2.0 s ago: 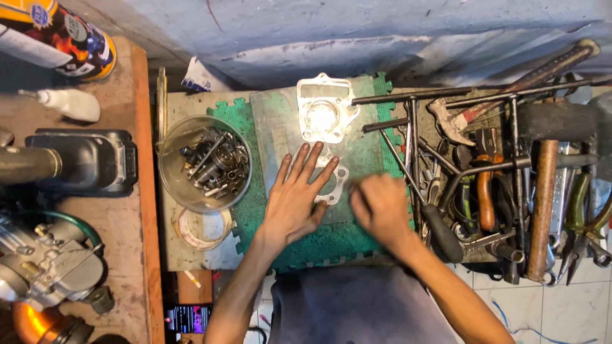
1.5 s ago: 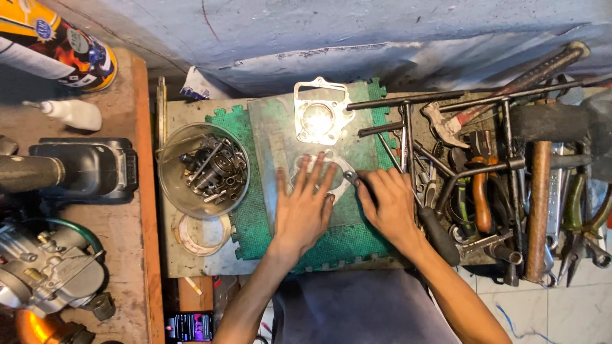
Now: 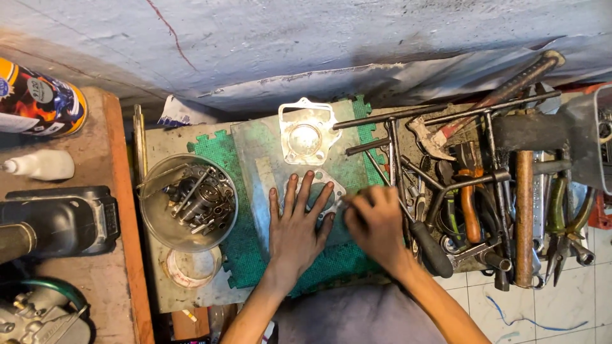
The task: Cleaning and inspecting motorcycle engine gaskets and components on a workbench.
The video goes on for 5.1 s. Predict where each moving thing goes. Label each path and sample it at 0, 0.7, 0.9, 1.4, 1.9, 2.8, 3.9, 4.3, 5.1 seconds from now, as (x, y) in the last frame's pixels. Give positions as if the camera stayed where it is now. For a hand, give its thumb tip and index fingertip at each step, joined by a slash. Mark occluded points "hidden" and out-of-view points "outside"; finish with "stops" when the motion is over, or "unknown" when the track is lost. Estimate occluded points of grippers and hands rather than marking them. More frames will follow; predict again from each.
dull grey engine gasket: (318, 195) (321, 189) (328, 177) (346, 166) stops
small silver utility knife: (354, 208) (361, 200) (367, 188) (384, 180) (384, 175) (379, 166) (373, 186) (380, 175) (383, 168)
left hand: (332, 216)/(332, 182) (335, 210)/(334, 178) (345, 199)/(347, 165) (359, 185)/(358, 149) (358, 195)/(364, 150) (355, 200)/(355, 147) (356, 203)/(359, 151) stops
right hand: (349, 207)/(348, 198) (358, 200)/(360, 185) (366, 189)/(369, 175) (383, 178)/(389, 168) (383, 174)/(388, 165) (379, 165)/(382, 158) (374, 186)/(379, 179) (381, 176)/(385, 170) (383, 170)/(386, 162)

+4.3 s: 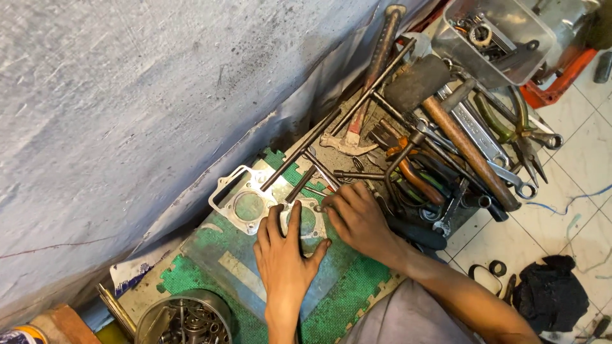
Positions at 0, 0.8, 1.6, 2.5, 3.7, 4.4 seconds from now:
dull grey engine gasket: (299, 223) (299, 225) (298, 229) (275, 297) (266, 290) (271, 287)
small silver utility knife: (327, 209) (323, 204) (326, 207) (310, 274) (298, 270) (292, 263)
left hand: (327, 244)/(294, 204) (325, 244)/(294, 203) (327, 251)/(295, 205) (310, 312)/(288, 289) (292, 320)/(269, 296) (295, 303)/(283, 297)
right hand: (328, 210)/(328, 202) (324, 205)/(321, 197) (327, 209)/(323, 202) (308, 275)/(298, 266) (302, 271)/(292, 261) (292, 266)/(283, 254)

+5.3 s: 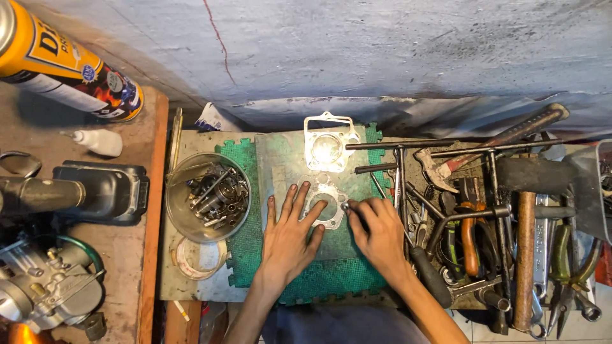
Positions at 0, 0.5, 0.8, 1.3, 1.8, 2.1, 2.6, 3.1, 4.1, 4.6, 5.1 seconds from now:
dull grey engine gasket: (320, 206) (318, 206) (322, 215) (319, 211) (314, 217) (309, 213) (315, 203) (315, 197) (318, 198) stops
small silver utility knife: (354, 213) (348, 218) (365, 205) (351, 208) (345, 204) (341, 206) (350, 204) (348, 204) (354, 192) (346, 199) (345, 197)
left hand: (321, 228)/(323, 200) (319, 229)/(322, 201) (306, 233)/(319, 200) (318, 228)/(327, 194) (327, 229)/(321, 197) (324, 226)/(317, 193) (320, 222)/(306, 185) (323, 215)/(313, 185) (327, 216)/(315, 185) (333, 217)/(315, 181) (334, 217)/(316, 182)
right hand: (351, 213)/(353, 204) (344, 219)/(346, 212) (354, 211)/(362, 194) (349, 209)/(348, 199) (341, 207)/(341, 195) (338, 208)/(338, 196) (347, 207)/(349, 192) (344, 204)/(345, 195) (349, 195)/(353, 189) (340, 199)/(344, 190) (342, 198)/(342, 188)

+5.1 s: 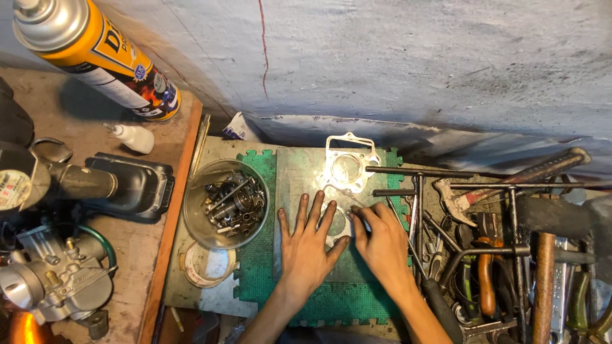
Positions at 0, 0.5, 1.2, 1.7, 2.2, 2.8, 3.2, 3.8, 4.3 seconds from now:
small silver utility knife: (360, 219) (351, 214) (358, 214) (339, 213) (351, 209) (333, 215) (342, 216) (341, 216) (353, 212)
left hand: (347, 238)/(332, 201) (344, 241)/(323, 207) (349, 239)/(318, 195) (338, 248)/(319, 195) (343, 240)/(319, 193) (339, 236)/(322, 198) (346, 246)/(320, 196) (342, 246)/(319, 196) (350, 244)/(319, 196)
right hand: (357, 219)/(357, 209) (348, 214)/(349, 202) (354, 214)/(357, 206) (339, 213)/(340, 206) (348, 209)/(350, 199) (330, 216)/(332, 209) (340, 215)/(341, 204) (339, 216)/(341, 210) (349, 211)/(350, 201)

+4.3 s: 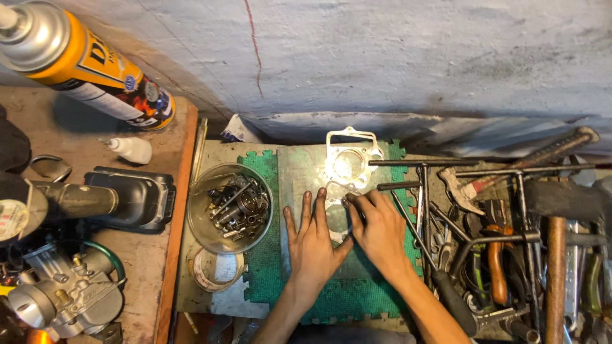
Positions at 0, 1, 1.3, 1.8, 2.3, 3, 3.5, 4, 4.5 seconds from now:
dull grey engine gasket: (337, 216) (334, 215) (337, 216) (330, 211) (319, 209) (331, 226) stops
small silver utility knife: (354, 206) (340, 211) (350, 206) (399, 213) (379, 231) (371, 222) (367, 228) (368, 231) (366, 236)
left hand: (353, 239)/(319, 193) (344, 246)/(322, 196) (351, 242)/(322, 194) (326, 233)/(319, 195) (340, 229)/(339, 199) (345, 255)/(344, 207) (335, 254)/(344, 205) stops
right hand: (350, 206)/(351, 196) (339, 210)/(341, 204) (345, 205)/(350, 201) (393, 211)/(396, 199) (374, 232)/(375, 219) (367, 221)/(368, 217) (364, 228)/(367, 222) (366, 230)/(369, 224) (363, 236)/(365, 228)

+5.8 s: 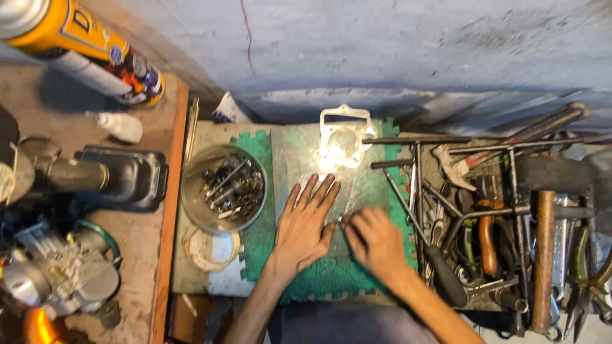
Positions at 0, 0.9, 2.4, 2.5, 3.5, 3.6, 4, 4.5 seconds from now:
dull grey engine gasket: (319, 201) (321, 202) (326, 201) (325, 203) (344, 235) (354, 224) (413, 204) (407, 248)
small silver utility knife: (350, 226) (362, 206) (370, 205) (386, 201) (423, 215) stops
left hand: (330, 226)/(337, 181) (330, 228)/(337, 181) (331, 231)/(341, 183) (332, 231)/(340, 186) (310, 202)/(313, 189) (310, 203)/(312, 192) (375, 212)/(379, 190) (400, 210)/(398, 208)
right hand: (348, 225)/(351, 223) (357, 207)/(360, 200) (363, 205)/(369, 200) (381, 199)/(386, 196) (351, 272)/(344, 252) (362, 263)/(356, 244) (452, 222)/(448, 222) (425, 244)/(458, 195)

